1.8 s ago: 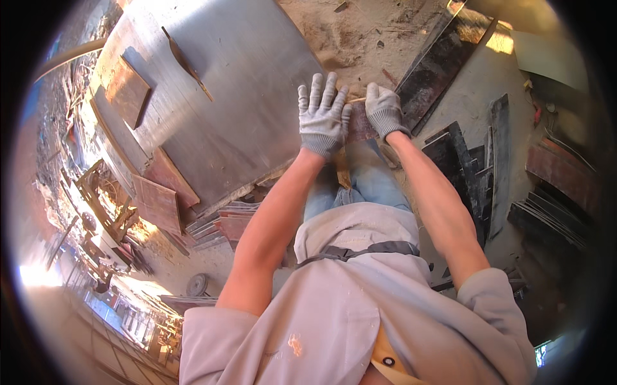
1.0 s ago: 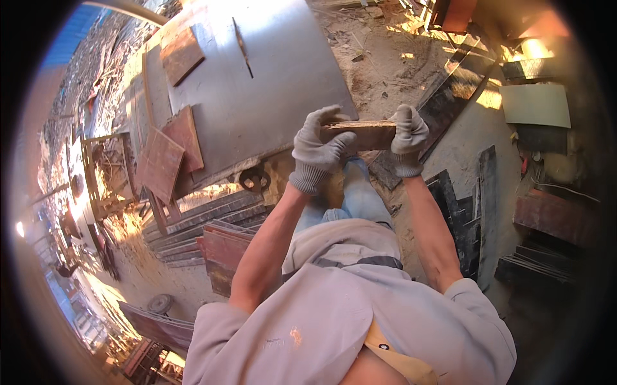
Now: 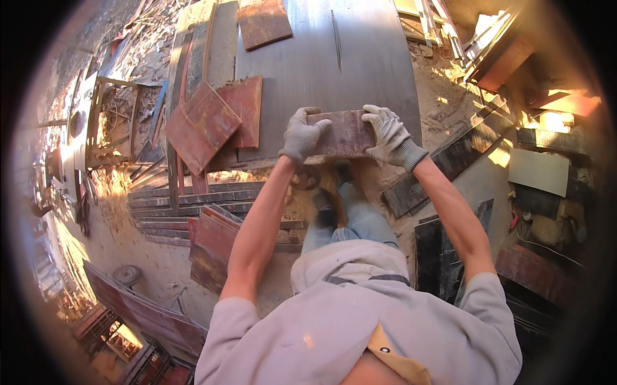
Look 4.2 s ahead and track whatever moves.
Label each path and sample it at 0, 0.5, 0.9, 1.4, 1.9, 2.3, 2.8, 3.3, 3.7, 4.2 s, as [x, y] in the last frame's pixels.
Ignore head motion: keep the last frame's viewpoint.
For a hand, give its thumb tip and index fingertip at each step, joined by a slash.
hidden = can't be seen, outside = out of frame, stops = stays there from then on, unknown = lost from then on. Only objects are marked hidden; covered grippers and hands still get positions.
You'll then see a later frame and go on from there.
small dark red plywood piece: [341, 134] [340, 83] [339, 61] [297, 50] [246, 129] hidden hidden hidden hidden hidden
orange-brown square plywood board: [264, 23] [264, 23] [264, 23] [264, 23] [264, 23] [264, 27] [265, 42] [273, 98] [269, 102] [245, 90]
red square plywood board: [202, 127] [202, 127] [202, 127] [202, 127] [202, 127] [202, 127] [202, 127] [211, 141] [168, 139] [232, 134]
left hand: [330, 123]/[312, 108] [325, 103]/[318, 68] [322, 79]/[320, 48] [315, 64]/[292, 46] [233, 121]/[238, 116] [213, 239]/[212, 223] [206, 184]/[185, 197] [206, 168]/[192, 180] [158, 168]/[160, 170] [219, 145]/[204, 141]
right hand: [367, 149]/[366, 115] [362, 99]/[360, 73] [361, 73]/[359, 52] [370, 59]/[381, 43] [320, 161]/[320, 133] [239, 52]/[266, 21] [265, 41]/[291, 24] [267, 80]/[277, 82] [266, 93]/[283, 95] [242, 102]/[248, 105]

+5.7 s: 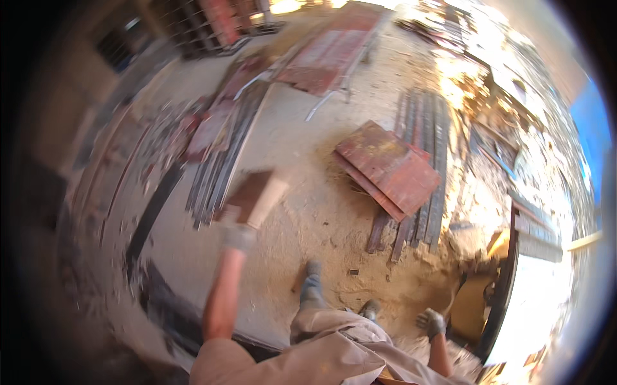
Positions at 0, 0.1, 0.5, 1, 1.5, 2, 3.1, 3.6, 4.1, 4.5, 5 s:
red square plywood board: [253, 198] [202, 152] hidden hidden hidden hidden hidden hidden hidden hidden hidden
long worn red plywood sheet: [331, 48] [331, 48] [331, 48] [331, 48] [331, 48] [331, 48] [317, 76] [311, 77] [311, 80] [292, 75] [300, 63]
left hand: [238, 206]/[244, 203] [187, 181]/[197, 176] [237, 193]/[240, 190] [245, 226]/[246, 225] [230, 133]/[232, 139] [253, 77]/[250, 78] [274, 74]/[269, 77] [265, 81]/[262, 85] [262, 101]/[266, 110] [253, 104]/[264, 109] [263, 95]/[270, 96]
right hand: [429, 309]/[427, 313] [423, 304]/[421, 308] [397, 301]/[394, 304] [376, 184]/[374, 190] [323, 115]/[322, 120] [316, 83]/[319, 92] [327, 82]/[327, 93] [314, 78]/[315, 83] [263, 74]/[266, 75] [244, 74]/[250, 76] [263, 77]/[268, 81]

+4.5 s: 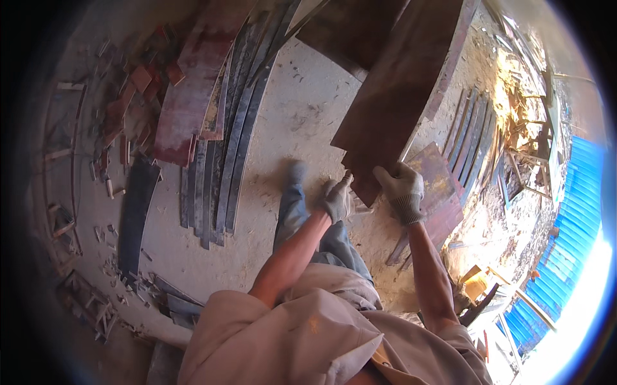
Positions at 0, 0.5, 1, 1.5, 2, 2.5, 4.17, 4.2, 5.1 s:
long worn red plywood sheet: [400, 91] [443, 76] [475, 138] [390, 202] [386, 255] [386, 285] [404, 267] [404, 269] [391, 297]
left hand: [343, 171]/[358, 181] [376, 177]/[383, 175] [276, 138]/[243, 109] [245, 190]/[227, 177] [253, 240]/[246, 230] [262, 256]/[260, 249] [241, 252]/[236, 245] [240, 251]/[234, 245] [263, 263]/[247, 252]
right hand: [381, 170]/[388, 174] [413, 187]/[409, 185] [393, 257]/[389, 247] [353, 294]/[348, 286] [377, 305]/[362, 301] [385, 314]/[372, 309] [357, 320]/[350, 317] [356, 321]/[349, 318] [351, 349]/[351, 344]

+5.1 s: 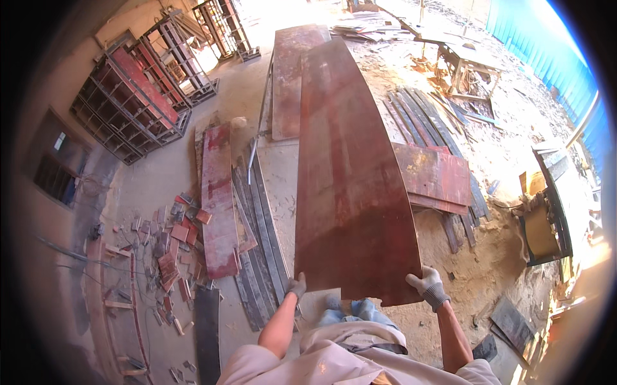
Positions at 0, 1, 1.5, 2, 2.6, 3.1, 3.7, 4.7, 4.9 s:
long worn red plywood sheet: [349, 173] [345, 178] [342, 190] [339, 212] [333, 189] [327, 195] [322, 197] [274, 187] [272, 191]
left hand: [304, 272]/[292, 278] [343, 266]/[343, 269] [336, 273]/[336, 275] [314, 274]/[315, 275] [308, 292]/[310, 294] [297, 305]/[301, 314] [291, 294]/[289, 307] [207, 314]/[213, 313] [202, 310]/[209, 308]
right hand: [408, 277]/[412, 279] [346, 297]/[357, 287] [401, 293]/[388, 301] [391, 278]/[385, 284] [380, 281]/[374, 284] [369, 290]/[362, 293] [374, 282]/[371, 288] [300, 276]/[302, 283] [303, 276]/[304, 282]

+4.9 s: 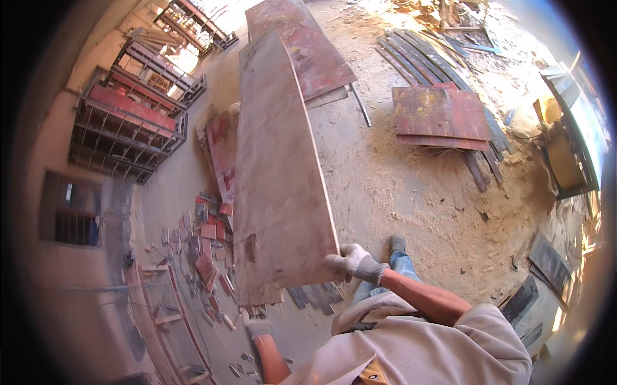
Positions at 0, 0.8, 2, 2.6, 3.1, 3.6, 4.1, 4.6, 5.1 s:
long worn red plywood sheet: [280, 173] [301, 157] [307, 161] [309, 172] [322, 191] [350, 195] [448, 171] [457, 170] [496, 200]
left hand: [239, 308]/[245, 304] [301, 296]/[311, 291] [313, 293]/[323, 289] [313, 294]/[324, 292] [316, 301]/[327, 299] [345, 283]/[360, 280] [406, 257]/[399, 258] [409, 192]/[412, 196] [474, 226]/[471, 224]
right hand: [327, 258]/[330, 263] [401, 237]/[400, 247] [412, 240]/[408, 246] [411, 243]/[406, 247] [410, 260]/[399, 270] [383, 264]/[377, 271] [526, 257]/[522, 263] [547, 287]/[541, 300] [542, 289]/[533, 301]

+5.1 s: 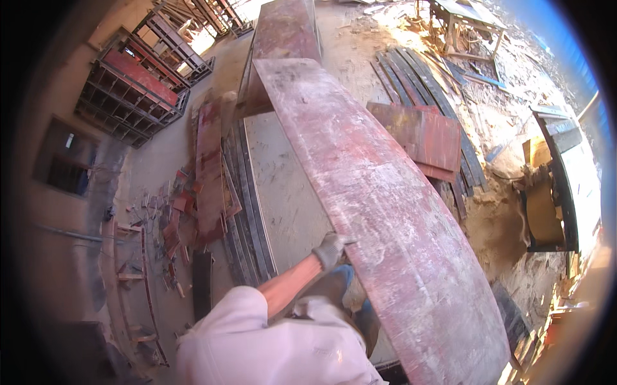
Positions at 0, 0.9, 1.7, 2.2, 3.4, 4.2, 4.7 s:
long worn red plywood sheet: [390, 217] [392, 203] [429, 199] [528, 230] [571, 269] [561, 278] [565, 267]
left hand: [355, 236]/[358, 234] [414, 233]/[409, 239] [360, 99]/[358, 97] [473, 113]/[473, 115] [578, 274]/[578, 274] [554, 258]/[549, 241] [555, 258]/[548, 244]
right hand: [437, 333]/[424, 341] [436, 314]/[437, 310] [447, 278]/[450, 282] [515, 349]/[515, 345] unknown

